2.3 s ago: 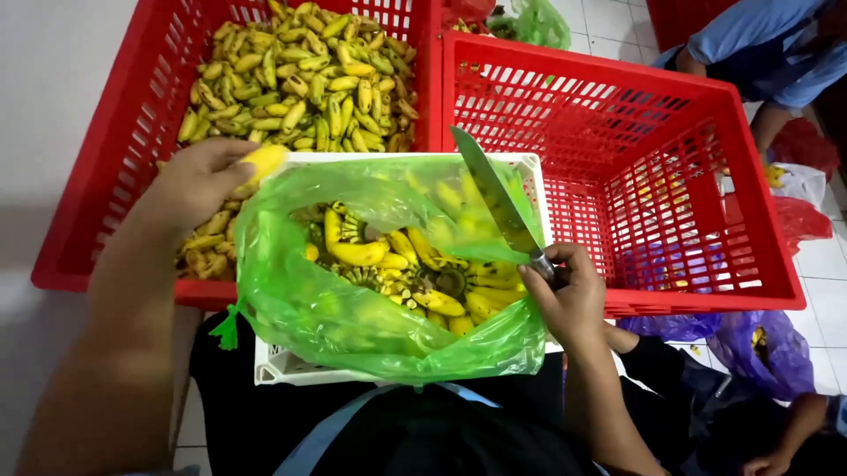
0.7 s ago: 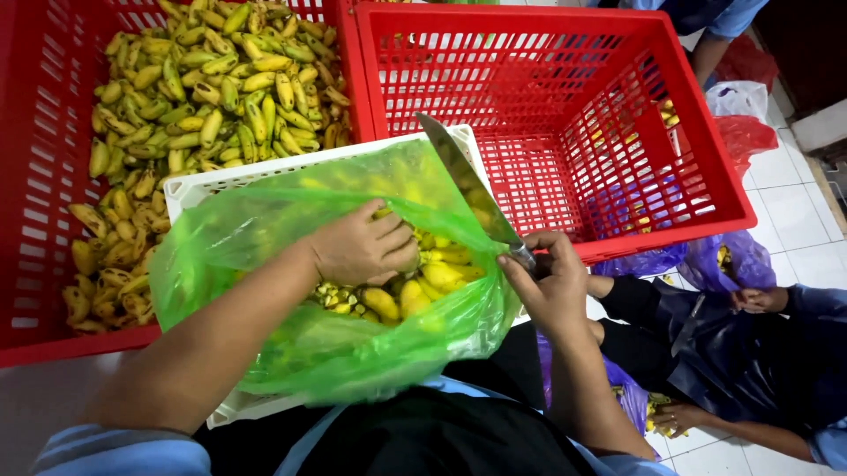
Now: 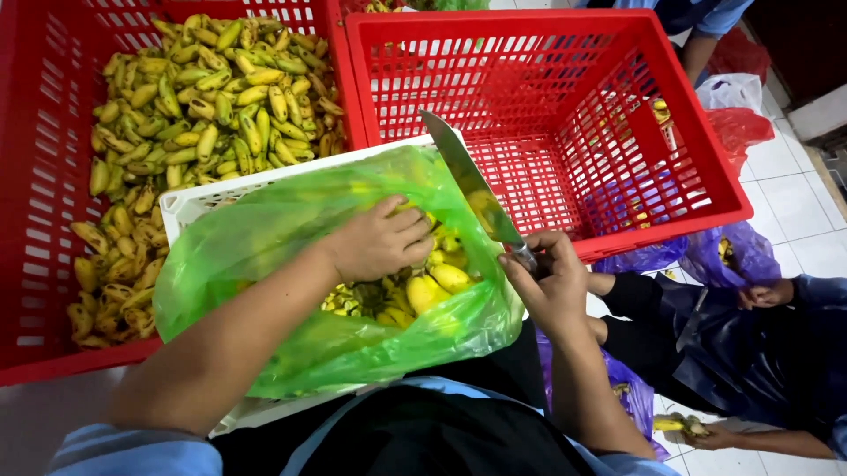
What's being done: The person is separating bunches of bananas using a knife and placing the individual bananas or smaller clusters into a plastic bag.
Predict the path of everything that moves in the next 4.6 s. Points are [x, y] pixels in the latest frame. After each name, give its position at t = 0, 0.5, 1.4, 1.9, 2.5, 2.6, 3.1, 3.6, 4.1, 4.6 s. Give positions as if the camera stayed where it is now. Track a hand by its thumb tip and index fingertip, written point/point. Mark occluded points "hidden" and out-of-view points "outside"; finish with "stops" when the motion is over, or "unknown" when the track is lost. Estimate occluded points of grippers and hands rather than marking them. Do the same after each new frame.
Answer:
large kitchen knife: [476, 189] [491, 191] [484, 99] [324, 157] [510, 173] [484, 163] [489, 70] [424, 60] [301, 171] [206, 51]
green plastic bag of bananas: [341, 271] [357, 277] [317, 287] stops
large bunch of spotted yellow bananas: [417, 271] [364, 261] [223, 173] [327, 193] [293, 213] [280, 210] [297, 214] [345, 246] [300, 155] [234, 53]
single banana with dark tip: hidden hidden [260, 136] [339, 221] [426, 245] [399, 279] hidden hidden hidden hidden
left hand: [429, 256]/[433, 238] [331, 274]/[330, 242] [215, 188]/[201, 168] [320, 227]/[312, 205] [284, 231]/[274, 210] [261, 231]/[249, 204] [284, 263]/[270, 222] [340, 285]/[327, 254] [285, 207]/[252, 194] [236, 127]/[196, 114]
right hand: [503, 259]/[527, 244] [514, 260]/[537, 245] [417, 212]/[429, 222] [340, 249]/[375, 222] [429, 268]/[445, 230] [426, 263]/[437, 227] [414, 210]/[412, 182] [408, 196]/[393, 156] [373, 264]/[377, 230] [292, 161]/[300, 126]

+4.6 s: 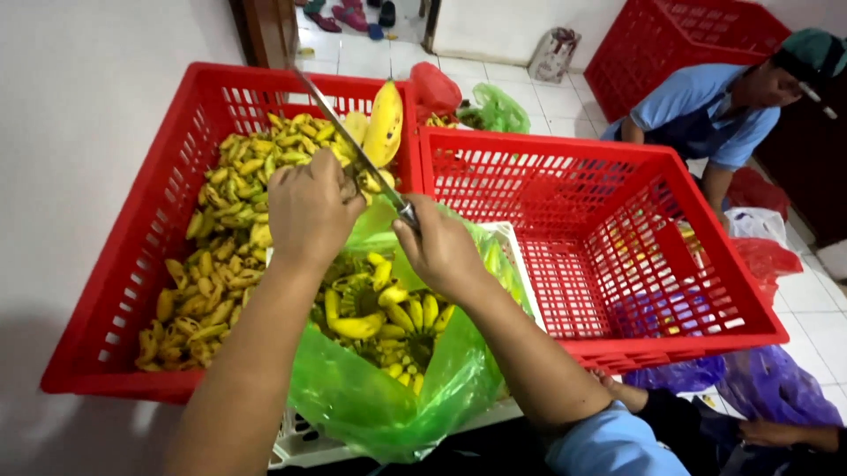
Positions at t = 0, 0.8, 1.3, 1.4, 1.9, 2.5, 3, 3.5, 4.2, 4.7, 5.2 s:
large kitchen knife: [353, 145] [238, 192] [178, 220] [180, 207] [204, 203] [158, 268] [182, 224] [169, 269] [165, 238] [205, 284] [193, 241]
large bunch of spotted yellow bananas: [367, 148] [251, 191] [179, 232] [176, 248] [196, 266] [170, 279] [192, 294] [186, 281] [180, 289] [193, 296] [186, 301]
left hand: [354, 197]/[336, 185] [262, 240]/[238, 237] [197, 275]/[174, 281] [197, 279]/[177, 288] [199, 302]/[180, 317] [191, 307]/[173, 328] [197, 322]/[179, 324] [190, 313]/[165, 341] [187, 316]/[166, 346] [196, 324]/[180, 353] [175, 316]/[149, 350]
right hand: [393, 225]/[401, 201] [288, 246]/[303, 235] [232, 274]/[246, 263] [232, 265]/[240, 256] [230, 282]/[235, 265] [218, 311]/[229, 293] [231, 287]/[244, 273] [223, 323]/[236, 313] [219, 302]/[231, 290] [216, 320]/[228, 315] [240, 296]/[238, 304]

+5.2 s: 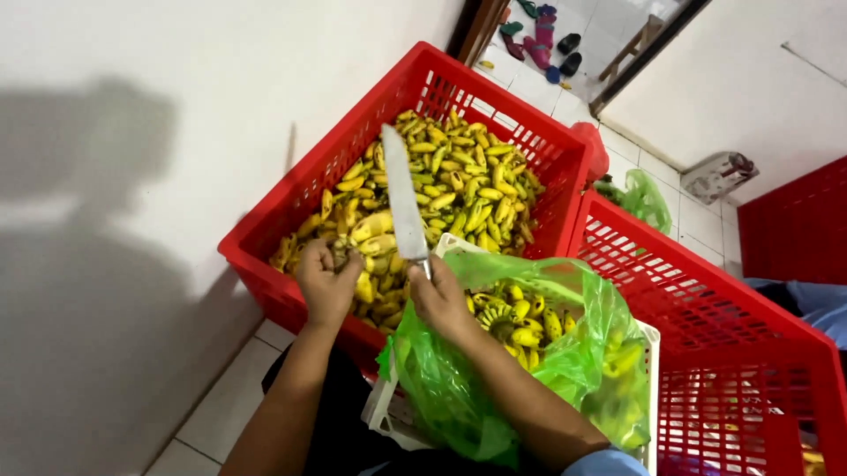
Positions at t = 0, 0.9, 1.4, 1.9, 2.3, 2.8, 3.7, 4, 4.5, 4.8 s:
large kitchen knife: [405, 201] [415, 197] [406, 188] [437, 209] [442, 202] [432, 192] [364, 248] [345, 242] [344, 236] [382, 199]
large bunch of spotted yellow bananas: [368, 245] [358, 244] [353, 241] [356, 232] [399, 230] [376, 245] [375, 234] [372, 233] [368, 234] [362, 239]
left hand: [352, 252]/[325, 270] [345, 247]/[319, 245] [341, 249]/[316, 242] [329, 238]/[306, 236] [387, 248]/[361, 221] [360, 284]/[361, 295] [364, 271]/[355, 265] [360, 271]/[353, 263] [360, 271]/[352, 262] [354, 275]/[344, 264]
right hand: [414, 266]/[408, 272] [400, 256]/[403, 253] [379, 262]/[396, 258] [411, 255]/[407, 242] [414, 244]/[393, 243] [402, 252]/[403, 243] [402, 304]/[402, 281] [382, 294]/[392, 279] [382, 291]/[392, 279] [405, 271]/[410, 255]

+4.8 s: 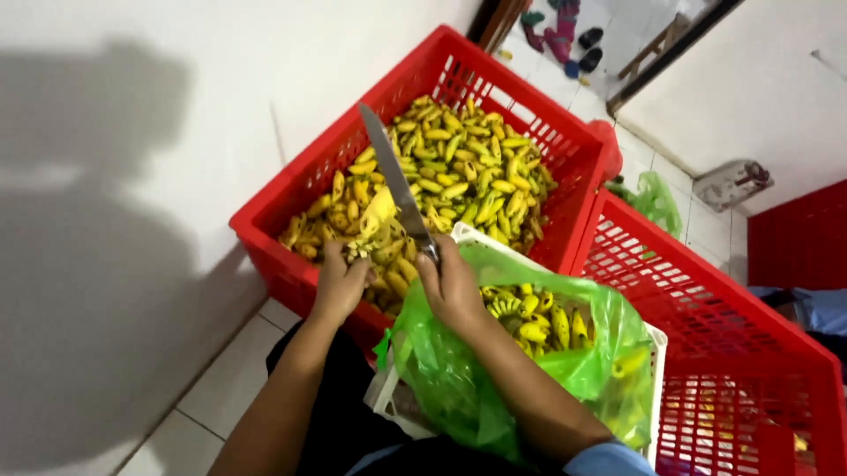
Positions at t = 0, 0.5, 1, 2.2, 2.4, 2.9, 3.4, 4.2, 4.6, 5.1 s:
large kitchen knife: [398, 185] [441, 251] [398, 194] [408, 197] [368, 227] [378, 213] [332, 281] [313, 281] [319, 279] [335, 230]
large bunch of spotted yellow bananas: [375, 225] [376, 227] [369, 236] [372, 240] [374, 234] [348, 252] [333, 270] [324, 271] [327, 282] [328, 285]
left hand: [365, 260]/[354, 249] [363, 265]/[353, 251] [358, 268]/[350, 256] [359, 266]/[354, 255] [360, 263]/[353, 254] [335, 267]/[332, 266] [327, 295]/[321, 296] [323, 292]/[327, 295] stops
right hand: [417, 260]/[422, 244] [427, 286]/[428, 283] [414, 266]/[416, 252] [423, 266]/[421, 257] [394, 287]/[401, 273] [399, 276]/[404, 261] [366, 311]/[379, 301] [363, 303]/[366, 304] [339, 296]/[346, 294] [353, 278]/[369, 276]

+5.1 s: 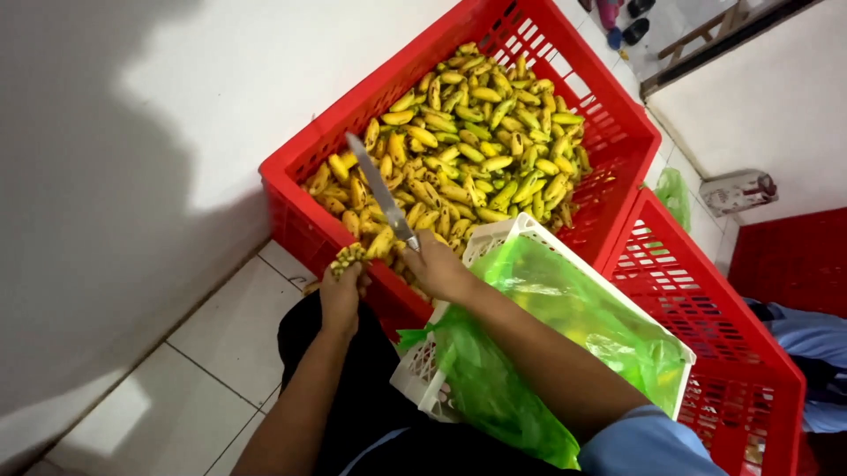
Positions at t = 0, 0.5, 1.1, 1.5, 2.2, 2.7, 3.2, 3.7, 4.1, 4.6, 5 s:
large kitchen knife: [383, 194] [637, 228] [612, 366] [739, 432] [750, 415] [690, 413] [638, 410] [651, 413] [688, 428] [697, 429] [743, 401]
green plastic bag of bananas: [556, 344] [556, 344] [533, 360] [571, 365] [558, 369] [546, 381] [532, 370] [537, 368] [547, 367] [550, 378] [564, 391]
large bunch of spotted yellow bananas: [361, 251] [358, 262] [534, 343] [607, 345] [589, 352] [589, 352] [589, 352] [589, 352] [589, 352] hidden hidden
fan-shaped bunch of yellow bananas: hidden hidden hidden hidden outside outside [632, 458] [611, 445] outside [750, 429] [676, 335]
left hand: [358, 264]/[357, 269] [342, 280]/[339, 263] [535, 322]/[528, 302] [612, 363]/[621, 340] outside outside [585, 429]/[573, 394] [561, 428]/[546, 399] [603, 448]/[582, 410] [670, 404]/[643, 358] [630, 308]/[599, 292]
right hand: [398, 253]/[412, 250] [598, 314]/[620, 298] [608, 424]/[625, 411] outside outside/[729, 468] outside outside/[639, 465] outside/[648, 471] outside outside [708, 461]/[716, 455]

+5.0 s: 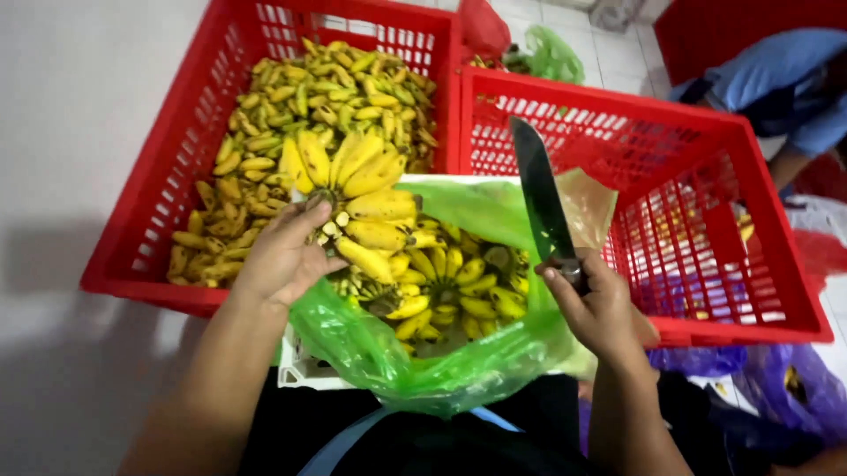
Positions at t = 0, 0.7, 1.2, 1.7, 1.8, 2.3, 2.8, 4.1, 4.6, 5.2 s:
large kitchen knife: [543, 201] [494, 180] [531, 216] [528, 218] [526, 217] [521, 206] [492, 216] [542, 186] [524, 222] [526, 213]
fan-shaped bunch of yellow bananas: [351, 201] [381, 233] [423, 243] [412, 254] [412, 256] [376, 263] [411, 266] [429, 280] [440, 275] [442, 265]
left hand: [334, 202]/[331, 203] [357, 255]/[351, 234] [382, 273]/[387, 228] [377, 254]/[397, 220] [375, 258]/[395, 222] [325, 306]/[345, 272] [328, 315]/[348, 282] [394, 289]/[415, 245] [408, 285]/[416, 250] [404, 279]/[408, 257]
right hand: [547, 272]/[552, 263] [439, 280]/[463, 231] [458, 296]/[477, 254] [455, 297]/[477, 266] [459, 295]/[473, 264] [469, 289]/[476, 265] [455, 295]/[467, 278] [457, 276]/[480, 254] [466, 287]/[490, 275] [457, 293]/[482, 267]

